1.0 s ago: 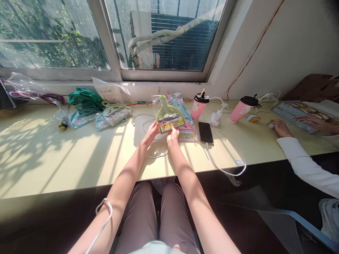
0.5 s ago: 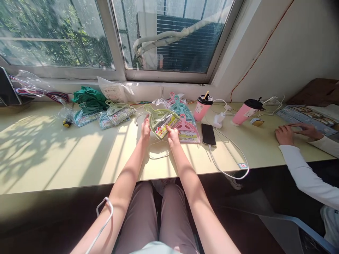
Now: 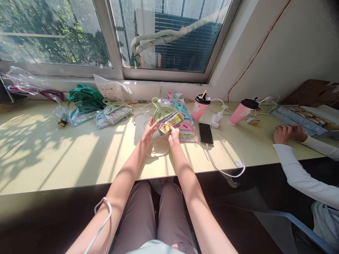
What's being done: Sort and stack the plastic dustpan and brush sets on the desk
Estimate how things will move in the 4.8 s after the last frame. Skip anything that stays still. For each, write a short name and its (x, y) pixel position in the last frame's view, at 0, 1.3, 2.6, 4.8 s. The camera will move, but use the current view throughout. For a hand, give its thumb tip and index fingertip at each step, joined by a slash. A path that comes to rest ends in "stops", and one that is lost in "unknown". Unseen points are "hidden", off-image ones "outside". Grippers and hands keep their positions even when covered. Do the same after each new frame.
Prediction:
bagged green dustpan and brush set: (167, 118) (166, 116) (156, 117) (164, 115)
left hand: (160, 121)/(157, 114) (158, 126)/(160, 118) (156, 119)/(159, 119) (156, 116)/(163, 119)
right hand: (168, 122)/(172, 124) (167, 123)/(167, 124) (158, 125)/(158, 123) (169, 120)/(170, 121)

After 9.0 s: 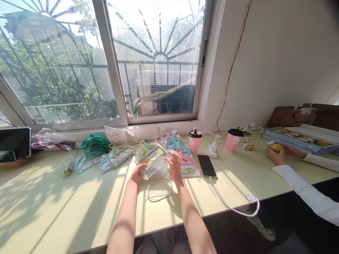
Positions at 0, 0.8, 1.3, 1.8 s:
bagged green dustpan and brush set: (151, 157) (163, 166) (153, 158) (154, 159)
right hand: (167, 161)/(162, 161) (173, 155)/(173, 158) (165, 162)/(167, 155) (170, 162)/(171, 163)

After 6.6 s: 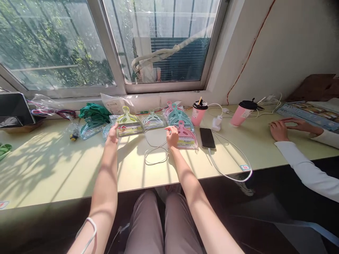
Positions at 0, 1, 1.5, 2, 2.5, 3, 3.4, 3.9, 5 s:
green dustpan: (129, 123) (157, 128) (152, 129) (147, 126) (152, 124) (149, 130) (147, 134) (146, 135) (154, 124)
green hand brush with grey bristles: (129, 125) (157, 129) (152, 130) (148, 127) (154, 126) (151, 131) (150, 134) (149, 135) (155, 125)
yellow printed label card: (130, 129) (159, 133) (154, 136) (151, 133) (156, 133) (155, 136) (155, 138) (154, 138) (158, 133)
clear plastic bag: (129, 124) (158, 128) (153, 130) (148, 128) (153, 126) (148, 130) (143, 130) (136, 129) (115, 137)
left hand: (117, 121)/(118, 119) (150, 133)/(148, 130) (142, 129)/(146, 129) (138, 129)/(144, 127) (141, 127)/(150, 126) (132, 128)/(137, 125) (125, 125)/(131, 124) (137, 131)/(134, 129) (146, 126)/(150, 126)
right hand: (168, 132)/(163, 131) (155, 139)/(153, 139) (153, 140)/(152, 144) (155, 135)/(155, 139) (158, 129)/(163, 133) (156, 131)/(158, 133) (156, 135)/(159, 135) (154, 136)/(157, 136) (161, 133)/(164, 133)

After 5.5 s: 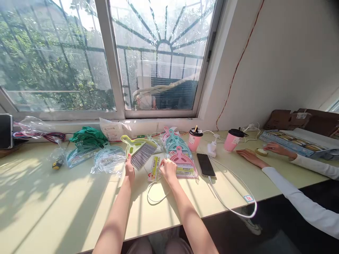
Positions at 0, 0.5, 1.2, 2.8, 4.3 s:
green dustpan: (138, 149) (159, 154) (143, 161) (166, 155) (151, 153)
green hand brush with grey bristles: (140, 152) (163, 151) (173, 166) (167, 157) (152, 155)
yellow printed label card: (155, 169) (154, 172) (154, 178) stops
left hand: (130, 151)/(137, 153) (159, 163)/(158, 156) (134, 155)/(132, 153) (161, 163)/(160, 155) (143, 154)/(144, 153)
right hand: (162, 165)/(161, 165) (163, 158)/(163, 152) (181, 156)/(177, 160) (173, 152)/(176, 151) (177, 150)/(170, 149)

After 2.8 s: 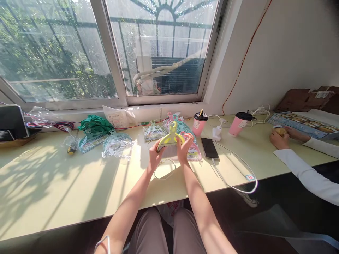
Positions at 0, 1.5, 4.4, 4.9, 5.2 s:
green dustpan: (171, 139) (156, 138) stops
green hand brush with grey bristles: (171, 141) (156, 140) stops
yellow printed label card: (159, 160) (159, 160) (160, 145) stops
left hand: (166, 146)/(164, 139) (147, 139)/(149, 138) (158, 147)/(152, 142) stops
right hand: (177, 136)/(180, 135) (181, 134)/(173, 134) (160, 143)/(160, 146) (162, 144)/(167, 142) (161, 142)/(161, 143)

